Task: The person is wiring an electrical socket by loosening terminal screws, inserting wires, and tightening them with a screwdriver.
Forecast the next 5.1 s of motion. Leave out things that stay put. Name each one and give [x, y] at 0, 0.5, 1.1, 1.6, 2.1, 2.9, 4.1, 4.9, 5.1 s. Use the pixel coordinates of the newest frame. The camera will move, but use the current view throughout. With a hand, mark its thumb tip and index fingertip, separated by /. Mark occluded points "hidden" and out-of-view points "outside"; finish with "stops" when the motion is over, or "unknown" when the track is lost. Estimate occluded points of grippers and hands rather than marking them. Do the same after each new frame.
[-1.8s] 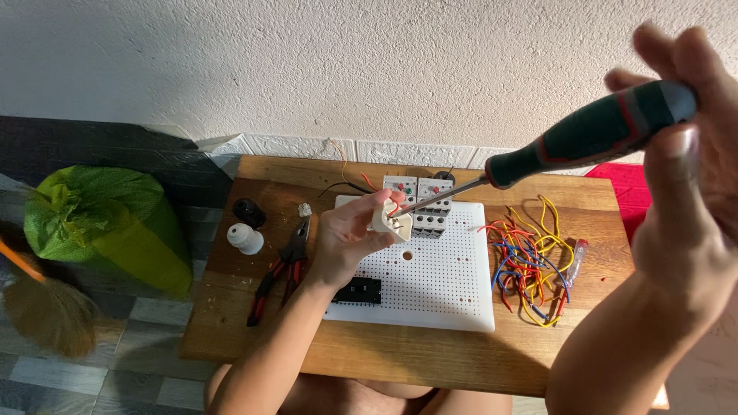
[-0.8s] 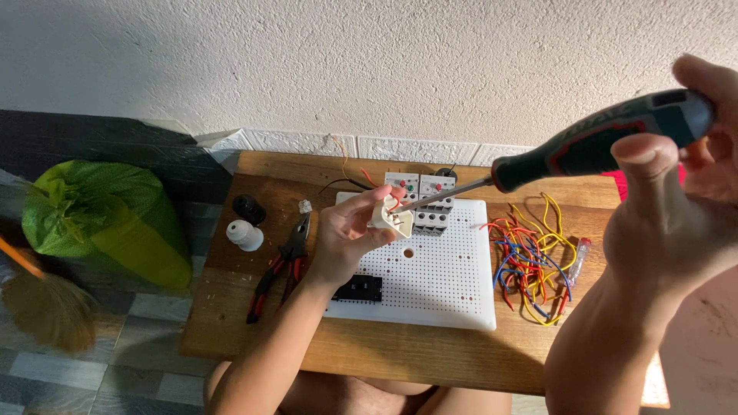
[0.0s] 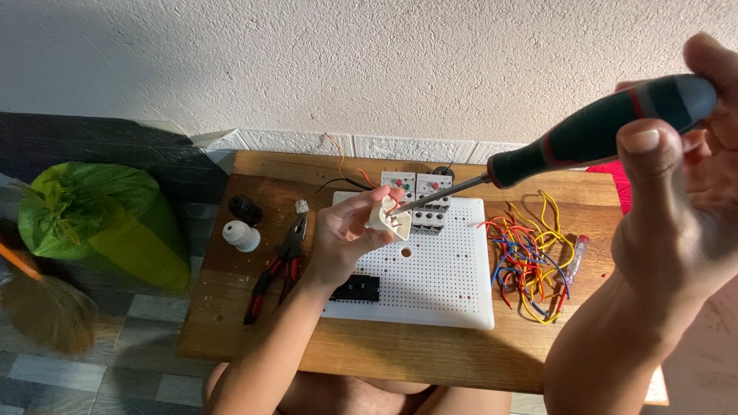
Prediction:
right hand: [641, 128]/[699, 53] [666, 162]/[706, 46] [630, 142]/[688, 65] [643, 162]/[704, 40] [633, 147]/[697, 55] [641, 149]/[704, 41] [647, 133]/[698, 43] [648, 138]/[695, 63] [649, 137]/[692, 64]

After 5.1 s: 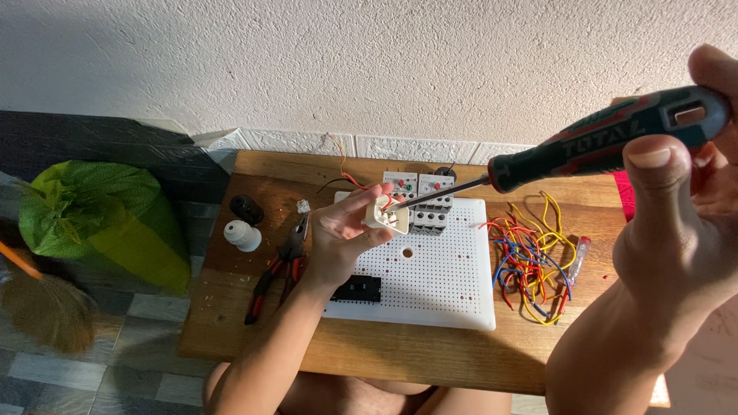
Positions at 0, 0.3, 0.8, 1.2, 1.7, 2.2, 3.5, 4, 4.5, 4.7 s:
green-handled screwdriver: [558, 154] [558, 155] [573, 155] [567, 153] [564, 153] [572, 157] [571, 154] [574, 154] stops
white socket with a red lead: [386, 216] [386, 215] [380, 212] [381, 212] [382, 213] [388, 224] [389, 221] [390, 227] [393, 234] [391, 228]
left hand: [389, 232]/[378, 192] [389, 234]/[378, 193] [382, 230]/[372, 186] [385, 233]/[376, 194] [386, 233]/[377, 196] [389, 246]/[382, 208] [389, 244]/[383, 200] [387, 250]/[383, 210] [391, 256]/[391, 221] [390, 251]/[388, 211]
right hand: [655, 138]/[699, 64] [653, 140]/[697, 67] [669, 138]/[729, 52] [673, 133]/[657, 106] [667, 133]/[711, 59] [698, 128]/[654, 106] [701, 123]/[652, 101] [708, 119]/[657, 98] [704, 102]/[723, 35] [696, 112]/[720, 45]

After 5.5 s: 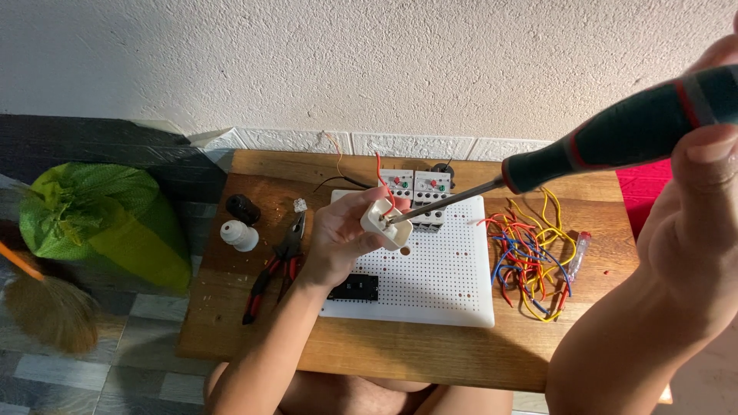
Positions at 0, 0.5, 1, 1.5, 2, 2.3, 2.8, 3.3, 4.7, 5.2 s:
green-handled screwdriver: [577, 150] [569, 147] [566, 139] [566, 140] [565, 143] [567, 141] [563, 138] [568, 142] [456, 220] [447, 242]
right hand: [720, 133]/[696, 95] [722, 130]/[711, 77] [714, 120]/[715, 42] [701, 126]/[690, 61] [701, 125]/[675, 98] [719, 118]/[733, 26] [708, 120]/[717, 39] [691, 131]/outside [465, 151]/[468, 149] [460, 179]/[458, 170]

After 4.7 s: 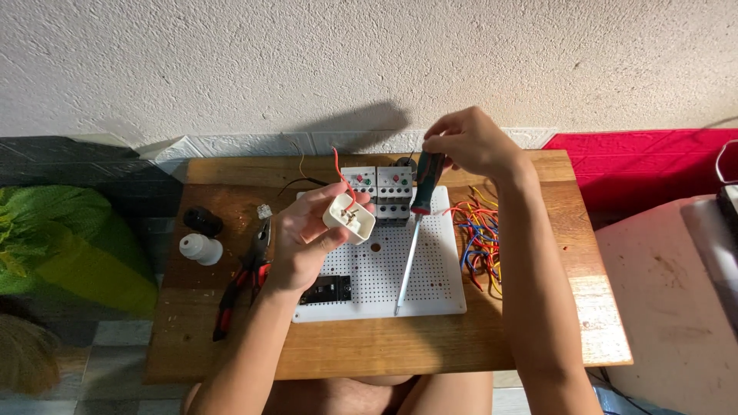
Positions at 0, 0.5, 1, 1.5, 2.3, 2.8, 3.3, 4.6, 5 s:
green-handled screwdriver: [420, 212] [413, 234] [409, 244] stops
white socket with a red lead: [348, 218] [348, 218] [354, 218] [360, 219] [359, 219] [360, 218] [360, 219] [363, 241] [360, 238]
short red wire: hidden hidden [452, 205] [452, 205] [452, 205] [452, 205] [448, 196] [369, 239] [370, 229]
left hand: [347, 235]/[344, 184] [346, 235]/[344, 185] [354, 239]/[351, 186] [363, 239]/[359, 188] [361, 239]/[355, 188] [361, 239]/[356, 188] [362, 239]/[356, 188] [381, 249]/[386, 244] [382, 241]/[380, 239]
right hand: [423, 143]/[426, 141] [421, 172]/[419, 163] [484, 192]/[472, 184] [491, 208]/[474, 197] [499, 184]/[501, 158] [496, 182]/[491, 167] [459, 197]/[455, 188] [386, 236]/[380, 241] [382, 228]/[381, 230]

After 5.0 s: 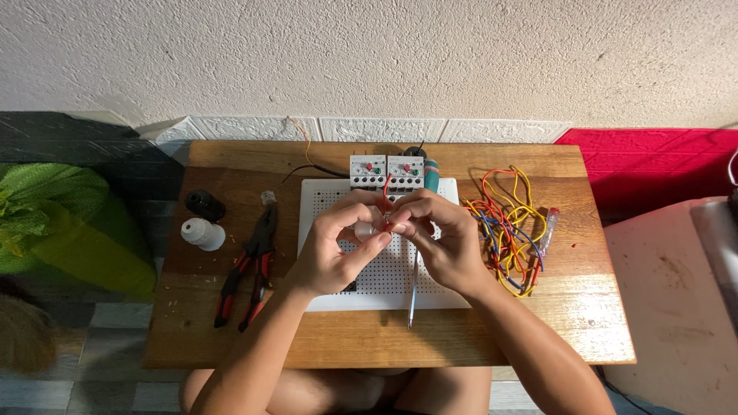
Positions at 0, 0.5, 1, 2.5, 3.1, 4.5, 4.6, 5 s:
short red wire: [387, 225] [382, 224] [384, 222] [408, 221] [410, 247] [408, 220] [407, 220] [402, 219]
left hand: [390, 234]/[388, 232] [385, 229]/[385, 227] [382, 228]/[385, 222] [381, 233]/[383, 235] [380, 223]/[378, 228] [372, 249]/[379, 196] stops
right hand: [391, 221]/[389, 223] [405, 217]/[397, 216] [385, 226]/[382, 228] [407, 228]/[418, 225] [394, 230]/[389, 235] [399, 223]/[396, 225] [400, 223]/[389, 227] [413, 226]/[395, 235]

